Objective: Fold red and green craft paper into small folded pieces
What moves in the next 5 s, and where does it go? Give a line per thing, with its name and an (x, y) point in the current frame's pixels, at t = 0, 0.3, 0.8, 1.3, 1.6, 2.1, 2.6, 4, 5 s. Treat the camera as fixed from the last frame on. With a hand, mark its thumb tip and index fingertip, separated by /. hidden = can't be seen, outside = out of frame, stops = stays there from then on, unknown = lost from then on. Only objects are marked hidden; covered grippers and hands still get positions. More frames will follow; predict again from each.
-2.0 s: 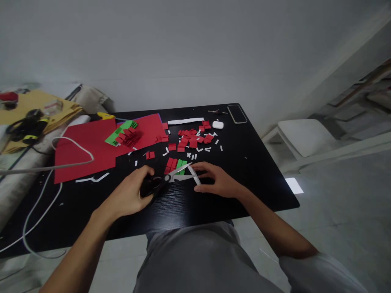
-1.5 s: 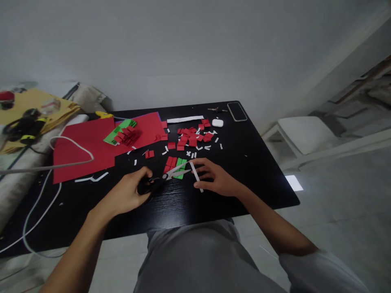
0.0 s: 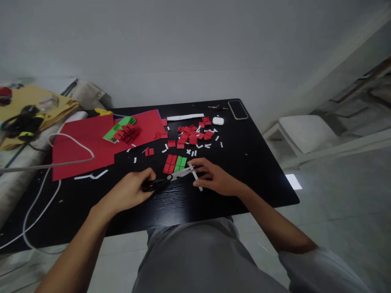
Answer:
black-handled scissors: (169, 177) (169, 178) (169, 177) (153, 164) (142, 163) (148, 164) stops
thin roll of white tape: (197, 177) (197, 177) (197, 178) (203, 175) (209, 171) (209, 168) stops
small piece of white tape: hidden hidden hidden hidden hidden (194, 164) (185, 167) (180, 163) hidden
left hand: (152, 187)/(153, 184) (151, 188)/(153, 184) (150, 188)/(152, 184) (149, 176)/(140, 175) (138, 173)/(130, 173) (140, 175)/(136, 175) (174, 174)/(175, 173) (182, 165)/(181, 169) (130, 125)/(115, 113)
right hand: (194, 185)/(188, 165) (194, 185)/(188, 165) (194, 185)/(188, 165) (200, 185)/(195, 167) (207, 181)/(199, 164) (200, 173)/(193, 164) (193, 184)/(185, 167) (187, 187)/(179, 163) (194, 155)/(192, 138)

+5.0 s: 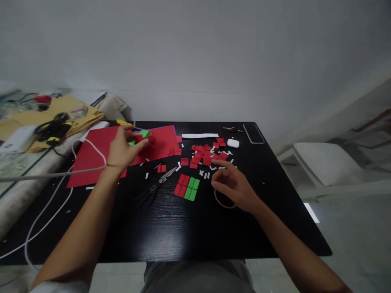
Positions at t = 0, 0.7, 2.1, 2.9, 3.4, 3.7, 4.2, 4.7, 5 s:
small piece of white tape: hidden (179, 122) (189, 147) (192, 148) (191, 148) (191, 148) (191, 149) (196, 145) (193, 146)
small folded red paper piece: (145, 143) (200, 150) (199, 155) (194, 162) (194, 161) (194, 161) (193, 162) (199, 159) (197, 159)
left hand: (149, 141)/(138, 129) (194, 144)/(181, 129) (185, 147)/(185, 151) (187, 149)/(186, 154) (187, 150)/(186, 153) (187, 150)/(185, 153) (188, 149)/(186, 153) (185, 144)/(172, 154) (192, 148)/(187, 149)
right hand: (212, 181)/(210, 162) (198, 144)/(199, 135) (196, 145)/(194, 147) (192, 151)/(189, 151) (191, 151)/(189, 151) (191, 151)/(188, 151) (191, 150)/(189, 152) (200, 145)/(195, 147) (196, 146)/(194, 148)

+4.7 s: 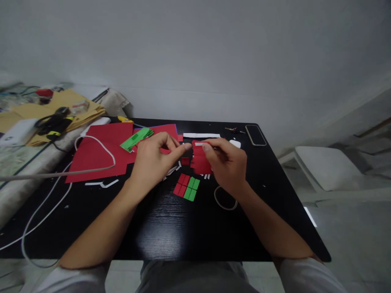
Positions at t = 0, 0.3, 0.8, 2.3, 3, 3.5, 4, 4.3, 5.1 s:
small piece of white tape: (199, 144) (195, 145) (195, 150) (196, 159) (196, 159) (196, 159) hidden hidden hidden
large red paper sheet: (101, 151) (101, 151) (101, 151) (100, 151) (104, 148) (108, 147) (212, 178) (207, 172) (195, 115)
left hand: (188, 143)/(174, 153) (194, 147)/(189, 148) (194, 151)/(191, 156) (108, 165)/(107, 162) (110, 153)/(105, 151) (102, 161)/(104, 152) (209, 230)/(229, 209) (200, 211)/(207, 182) (173, 131)/(175, 128)
right hand: (203, 145)/(198, 146) (198, 145)/(196, 148) (198, 149)/(197, 152) (227, 188)/(227, 188) (245, 180)/(241, 180) (224, 181)/(222, 181) (254, 157)/(214, 163) (221, 172)/(217, 164) (221, 137)/(221, 129)

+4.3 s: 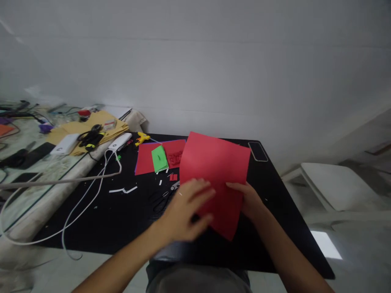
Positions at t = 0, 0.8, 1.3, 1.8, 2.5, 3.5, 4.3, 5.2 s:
large red paper sheet: (215, 181) (208, 141) (210, 145) (207, 157) (211, 144) (214, 147) (213, 140) (216, 134)
left hand: (209, 214)/(214, 190) (188, 149)/(189, 146) (182, 148)/(189, 152) (199, 161)/(202, 156) (199, 151)/(189, 158) unknown
right hand: (226, 183)/(222, 176) (225, 154)/(226, 148) (238, 163)/(236, 162) (211, 188)/(202, 168) (212, 164)/(215, 151) (214, 161)/(220, 148) (212, 163)/(218, 147) (216, 160)/(220, 143)

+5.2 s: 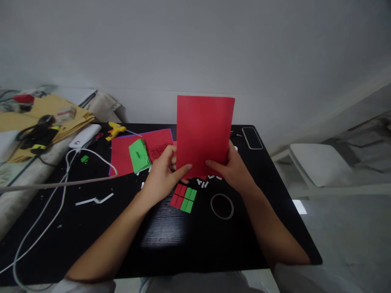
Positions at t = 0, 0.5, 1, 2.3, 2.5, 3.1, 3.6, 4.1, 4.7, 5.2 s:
large red paper sheet: (203, 138) (206, 144) (207, 141) (196, 170) (197, 178) (197, 178) (196, 180) stops
left hand: (193, 165)/(185, 156) (196, 172)/(190, 156) (194, 169)/(189, 156) (189, 169)/(188, 157) (190, 169)/(192, 161) (190, 168)/(195, 162) (190, 168)/(195, 164) (190, 167)/(196, 161) (190, 168)/(194, 162) (189, 169)/(193, 164)
right hand: (205, 160)/(211, 136) (212, 155)/(210, 142) (207, 154)/(211, 142) (205, 167)/(200, 156) (205, 167)/(198, 162) (204, 166)/(200, 163) (203, 166)/(197, 165) stops

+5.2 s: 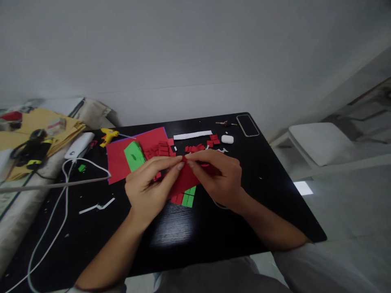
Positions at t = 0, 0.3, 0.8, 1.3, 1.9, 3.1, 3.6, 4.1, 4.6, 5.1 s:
large red paper sheet: (186, 177) (186, 177) (173, 180) (172, 183) (173, 181) (180, 175) (203, 224) (188, 195) (192, 207) (177, 184)
left hand: (180, 165)/(182, 159) (178, 166)/(180, 164) (159, 156)/(160, 159) (144, 148)/(146, 151) (142, 146)/(143, 149) (144, 144)/(145, 148) (190, 172)/(186, 177) (167, 158)/(161, 165) (181, 187)/(179, 188) (175, 163)/(166, 171)
right hand: (192, 161)/(184, 161) (190, 163)/(183, 164) (194, 169)/(189, 153) (204, 149)/(207, 140) (209, 140)/(206, 135) (203, 144)/(204, 148) (191, 181)/(195, 184) (196, 169)/(198, 175) (200, 185)/(202, 189) (196, 167)/(198, 165)

